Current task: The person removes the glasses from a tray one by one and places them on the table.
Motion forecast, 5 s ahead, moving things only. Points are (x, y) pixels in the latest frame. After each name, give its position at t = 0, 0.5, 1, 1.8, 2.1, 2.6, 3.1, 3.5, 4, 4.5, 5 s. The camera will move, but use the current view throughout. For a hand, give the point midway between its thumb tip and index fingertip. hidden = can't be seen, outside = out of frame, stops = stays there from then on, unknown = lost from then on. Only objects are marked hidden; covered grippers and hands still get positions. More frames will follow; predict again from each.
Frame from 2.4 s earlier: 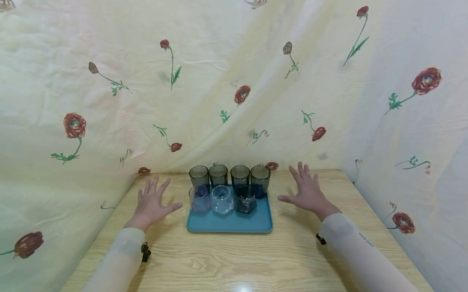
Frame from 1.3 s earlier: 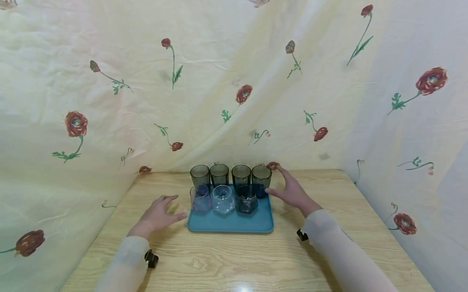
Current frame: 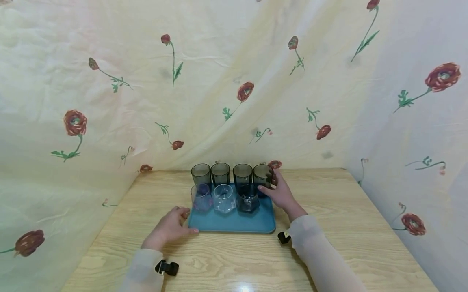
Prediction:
tall smoky gray glass: (263, 178) (263, 179) (263, 179) (267, 175) (275, 173) (281, 175) (280, 175) (277, 172) (275, 169) stops
right hand: (271, 177) (272, 179) (272, 179) (277, 175) (284, 172) (291, 174) (290, 173) (287, 170) stops

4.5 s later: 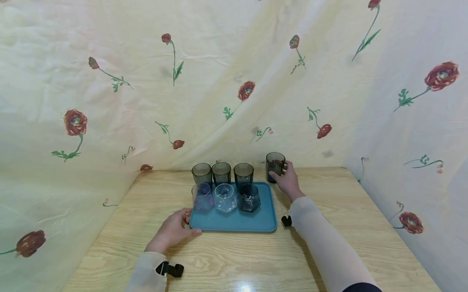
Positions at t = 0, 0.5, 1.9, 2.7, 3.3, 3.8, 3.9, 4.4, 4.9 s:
tall smoky gray glass: (244, 177) (244, 177) (244, 177) (244, 177) (244, 177) (247, 174) (248, 173) (256, 171) (266, 167)
right hand: (285, 166) (287, 166) (273, 154) (251, 168) (251, 171) (254, 168) (255, 167) (263, 167) (273, 164)

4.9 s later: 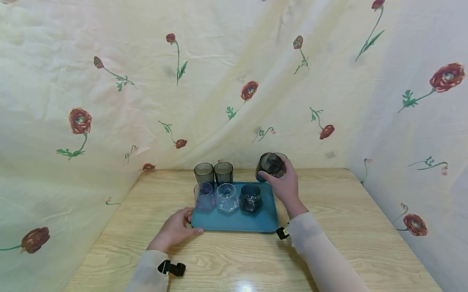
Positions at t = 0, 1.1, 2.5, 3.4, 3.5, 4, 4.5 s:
tall smoky gray glass: (268, 167) (307, 160) (296, 173) (295, 167) stops
right hand: (276, 163) (316, 153) (307, 164) (306, 162) (306, 162) (309, 163) (298, 162)

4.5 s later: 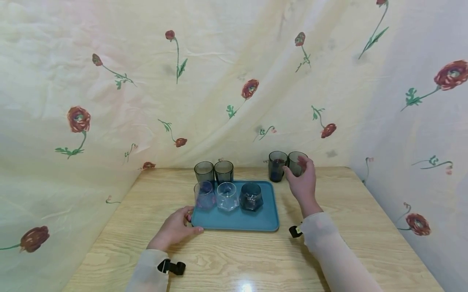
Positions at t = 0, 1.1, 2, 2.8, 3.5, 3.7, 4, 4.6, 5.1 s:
tall smoky gray glass: (224, 174) (224, 174) (224, 174) (224, 174) (229, 170) (231, 166) (239, 162) (254, 161) (272, 157)
right hand: (299, 161) (261, 150) (236, 158) (230, 168) (235, 162) (239, 159) (247, 156) (265, 157) (283, 152)

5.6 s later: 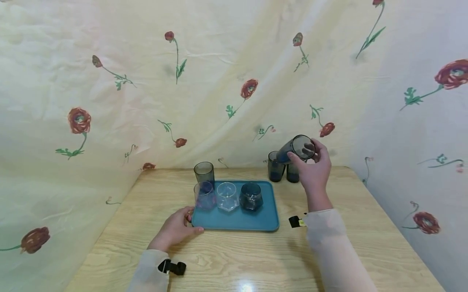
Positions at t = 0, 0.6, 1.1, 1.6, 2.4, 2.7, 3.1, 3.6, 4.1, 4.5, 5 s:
tall smoky gray glass: (296, 149) (320, 149) (329, 155) (322, 166) (318, 170) (316, 169) stops
right hand: (308, 144) (332, 144) (341, 150) (335, 159) (330, 161) (329, 159) (328, 160) (327, 160) (328, 161) (332, 156) (321, 146)

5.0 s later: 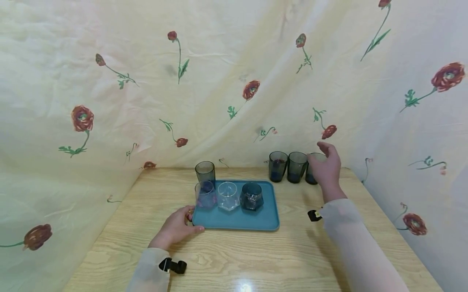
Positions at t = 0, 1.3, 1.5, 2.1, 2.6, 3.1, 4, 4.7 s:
tall smoky gray glass: (206, 176) (206, 176) (206, 176) (206, 176) (206, 176) (206, 176) (206, 176) (212, 165)
right hand: (322, 147) (268, 144) (261, 145) (239, 152) (225, 158) (216, 165) (213, 169) (220, 161)

